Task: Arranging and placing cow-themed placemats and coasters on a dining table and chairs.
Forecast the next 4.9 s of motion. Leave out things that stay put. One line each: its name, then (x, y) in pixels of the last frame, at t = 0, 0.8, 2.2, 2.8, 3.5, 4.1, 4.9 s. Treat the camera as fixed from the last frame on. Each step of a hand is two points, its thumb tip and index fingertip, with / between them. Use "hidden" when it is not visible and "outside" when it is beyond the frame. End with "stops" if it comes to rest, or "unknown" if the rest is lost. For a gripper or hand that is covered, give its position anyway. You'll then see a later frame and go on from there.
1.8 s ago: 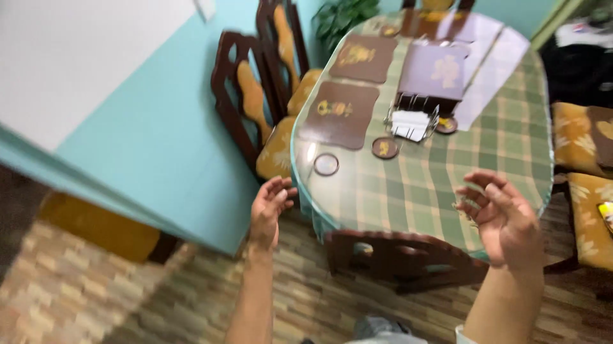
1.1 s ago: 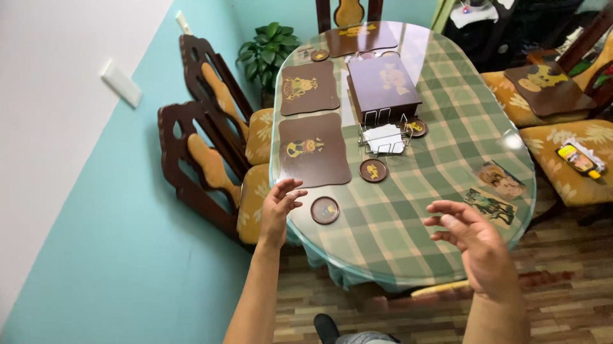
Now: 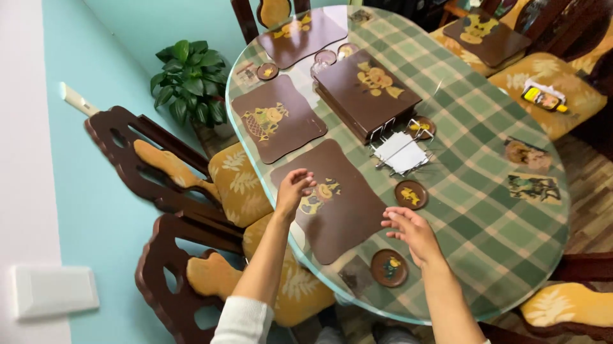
brown placemat with black-spotted yellow cow: (329, 200) (331, 197) (323, 202) (323, 210) (325, 213) (324, 214) (318, 207)
left hand: (307, 178)/(307, 171) (290, 162)/(287, 155) (279, 159)/(272, 168) (273, 212)/(272, 221) (277, 227)/(275, 233) (263, 231)/(264, 234) (246, 170)/(245, 168)
right hand: (393, 215)/(387, 212) (369, 212)/(368, 219) (369, 216)/(372, 219) (371, 200)/(378, 185) (371, 204)/(377, 185) (374, 209)/(377, 197) (330, 155)/(332, 147)

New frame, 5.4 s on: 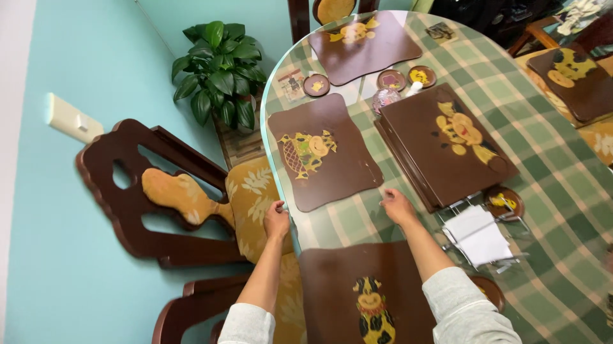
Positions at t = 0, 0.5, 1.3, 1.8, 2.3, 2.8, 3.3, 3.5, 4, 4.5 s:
brown placemat with green cow and basket: (323, 151) (324, 156) (320, 158) (330, 168) (345, 201) (348, 263) (330, 283) (326, 282) (337, 285) (338, 286)
left hand: (286, 210)/(284, 203) (282, 195)/(279, 190) (281, 192)/(279, 195) (310, 220)/(303, 214) (251, 245)/(273, 236) (270, 298)/(275, 301) (266, 316)/(262, 313) (267, 320)/(259, 317) (279, 320)/(270, 316) (283, 323)/(273, 318)
right hand: (381, 203)/(387, 190) (368, 183)/(384, 170) (361, 189)/(371, 185) (365, 208)/(362, 199) (418, 246)/(412, 237) (437, 290)/(424, 281) (412, 304)/(402, 296) (405, 300)/(399, 294) (408, 311)/(404, 285) (406, 315)/(413, 288)

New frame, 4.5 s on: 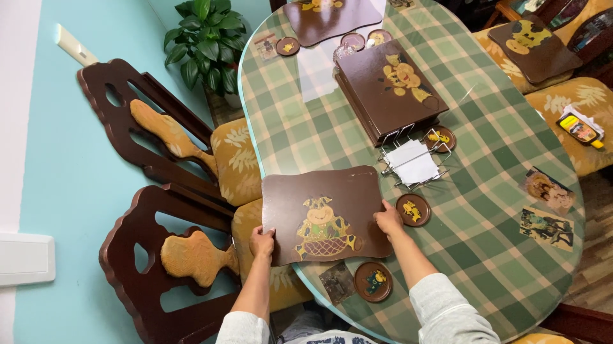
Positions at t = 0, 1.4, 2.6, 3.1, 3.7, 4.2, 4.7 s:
brown placemat with green cow and basket: (325, 215) (330, 216) (339, 194) (382, 207) (544, 233) outside outside
left hand: (274, 227)/(265, 226) (277, 222)/(271, 227) (267, 216)/(273, 210) (289, 243)/(293, 214) (398, 251)/(403, 223) (608, 266)/(600, 234) outside
right hand: (376, 215)/(384, 198) (382, 217)/(392, 215) (413, 215)/(406, 200) (472, 252)/(463, 228) outside outside outside

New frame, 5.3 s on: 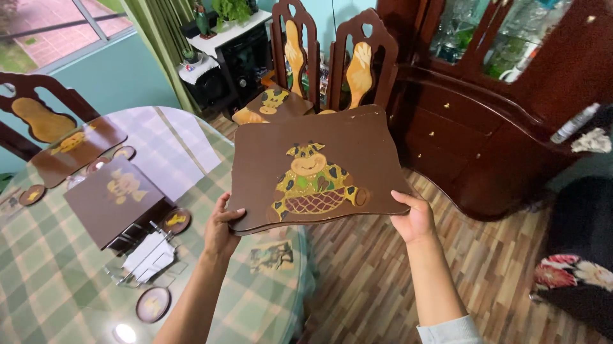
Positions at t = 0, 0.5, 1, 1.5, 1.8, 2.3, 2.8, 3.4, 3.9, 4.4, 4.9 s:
brown placemat with green cow and basket: (316, 168) (320, 118) (305, 87) (277, 62) (274, 62) (277, 52) (271, 65) (275, 97) (286, 101) stops
left hand: (241, 211)/(235, 191) (268, 145)/(262, 130) (270, 107)/(265, 100) (251, 67)/(252, 65) (240, 58)/(241, 57) (244, 37)/(244, 39) (242, 58)/(240, 56) (248, 88)/(244, 87) (261, 92)/(257, 90) (262, 91)/(259, 89) (258, 89)/(256, 89)
right hand: (396, 192)/(392, 173) (390, 117)/(384, 104) (363, 80)/(359, 69) (319, 51)/(319, 41) (318, 30)/(315, 28) (313, 21)/(313, 19) (302, 43)/(300, 43) (301, 89)/(303, 86) (310, 97)/(313, 94) (311, 100)/(320, 101) (314, 100)/(318, 100)

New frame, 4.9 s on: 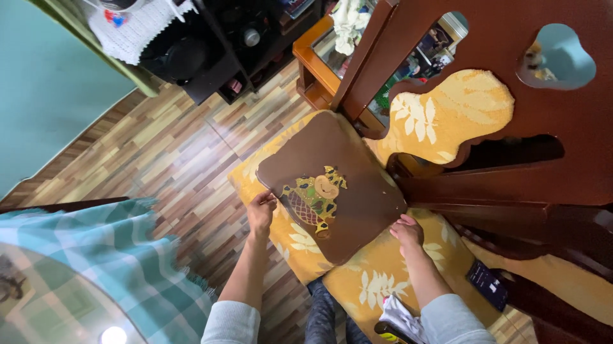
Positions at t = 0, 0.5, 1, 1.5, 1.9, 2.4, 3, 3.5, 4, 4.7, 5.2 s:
brown placemat with green cow and basket: (331, 186) (346, 210) stops
left hand: (274, 199)/(271, 190) (240, 231)/(237, 224) outside outside outside outside outside outside outside outside outside
right hand: (393, 224)/(401, 213) (387, 226)/(391, 213) (264, 302)/(259, 276) outside outside outside outside outside outside outside outside

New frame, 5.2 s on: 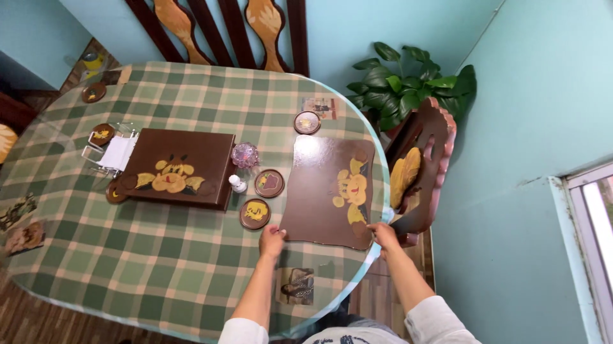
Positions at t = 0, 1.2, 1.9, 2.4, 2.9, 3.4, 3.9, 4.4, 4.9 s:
brown placemat with yellow cow face: (328, 192) (322, 166) (209, 184) (143, 251) outside outside outside outside outside
left hand: (285, 229)/(278, 224) (270, 215)/(268, 203) (151, 286)/(146, 272) outside outside outside outside outside outside
right hand: (369, 225)/(369, 227) (362, 211)/(362, 197) (242, 224)/(234, 207) (175, 275)/(159, 264) outside outside outside outside outside

